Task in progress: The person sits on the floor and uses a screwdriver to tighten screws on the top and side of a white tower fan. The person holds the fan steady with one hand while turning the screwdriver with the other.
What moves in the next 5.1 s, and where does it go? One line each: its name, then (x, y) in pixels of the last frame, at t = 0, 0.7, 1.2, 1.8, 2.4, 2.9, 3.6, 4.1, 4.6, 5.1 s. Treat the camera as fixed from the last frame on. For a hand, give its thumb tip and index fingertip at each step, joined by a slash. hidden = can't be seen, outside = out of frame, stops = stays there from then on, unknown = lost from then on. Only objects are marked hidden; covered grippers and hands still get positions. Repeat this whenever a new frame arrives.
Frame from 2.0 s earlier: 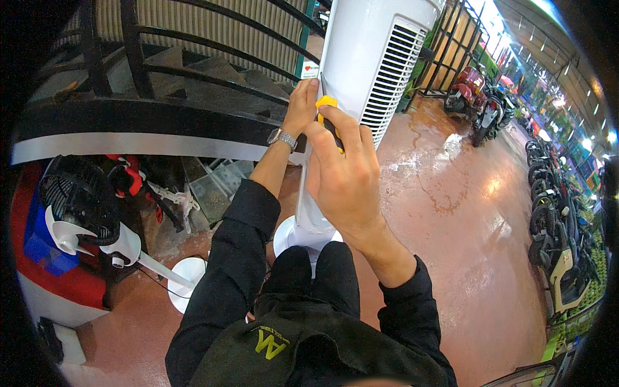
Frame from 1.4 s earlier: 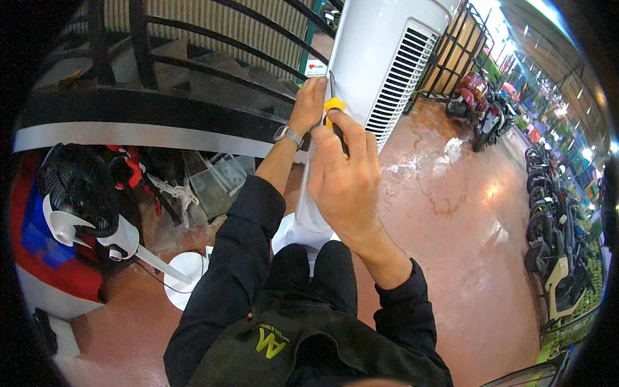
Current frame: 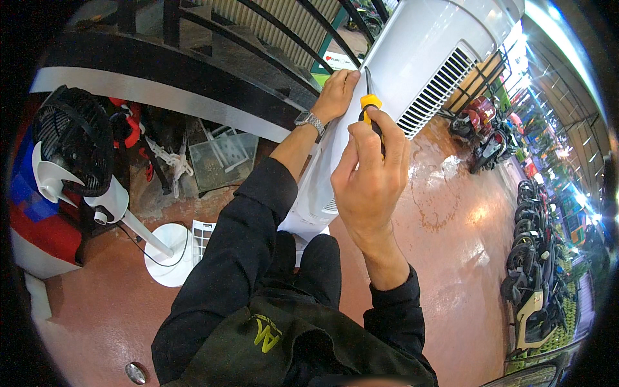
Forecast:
right hand: (353, 137)/(354, 128) (352, 137)/(352, 126) (346, 134)/(358, 105) (359, 122)/(385, 87) (362, 136)/(372, 98) (359, 129)/(374, 105) (354, 131)/(365, 104) (346, 132)/(351, 111) (348, 130)/(359, 111) (345, 136)/(358, 115)

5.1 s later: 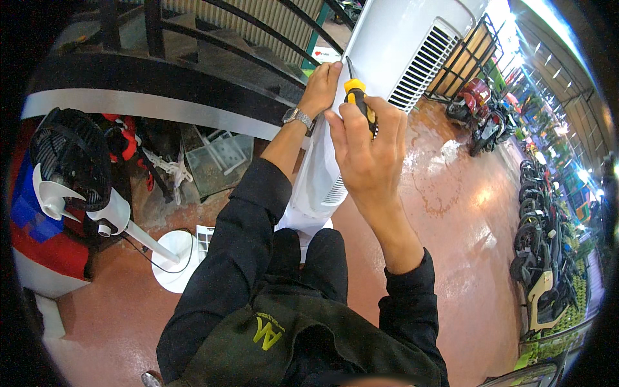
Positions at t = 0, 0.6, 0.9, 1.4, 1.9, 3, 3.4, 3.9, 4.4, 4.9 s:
right hand: (333, 126)/(342, 104) (334, 124)/(347, 93) (338, 120)/(338, 94) (350, 124)/(350, 87) (348, 119)/(347, 96) (344, 136)/(342, 107) (341, 134)/(343, 101) (344, 124)/(349, 106) (353, 123)/(357, 104) (352, 131)/(354, 103)

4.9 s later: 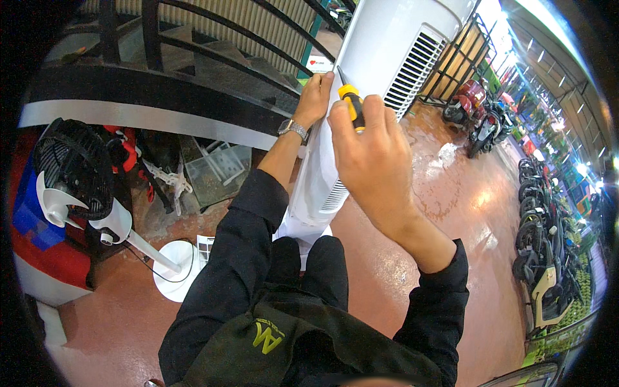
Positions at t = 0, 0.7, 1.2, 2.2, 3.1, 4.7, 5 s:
yellow and black screwdriver: (350, 100) (347, 99) (346, 102) (354, 100) (341, 101) (341, 110) (345, 105)
left hand: (331, 73)/(331, 82) (336, 74)/(334, 82) (338, 81)/(335, 86) (337, 78)/(333, 84) (319, 76)/(317, 80) (333, 80)/(331, 88) (331, 74)/(330, 84)
right hand: (343, 138)/(344, 111) (335, 140)/(334, 123) (330, 142)/(330, 128) (348, 133)/(349, 115) (313, 144)/(322, 123) (327, 151)/(328, 134) (332, 145)/(333, 126)

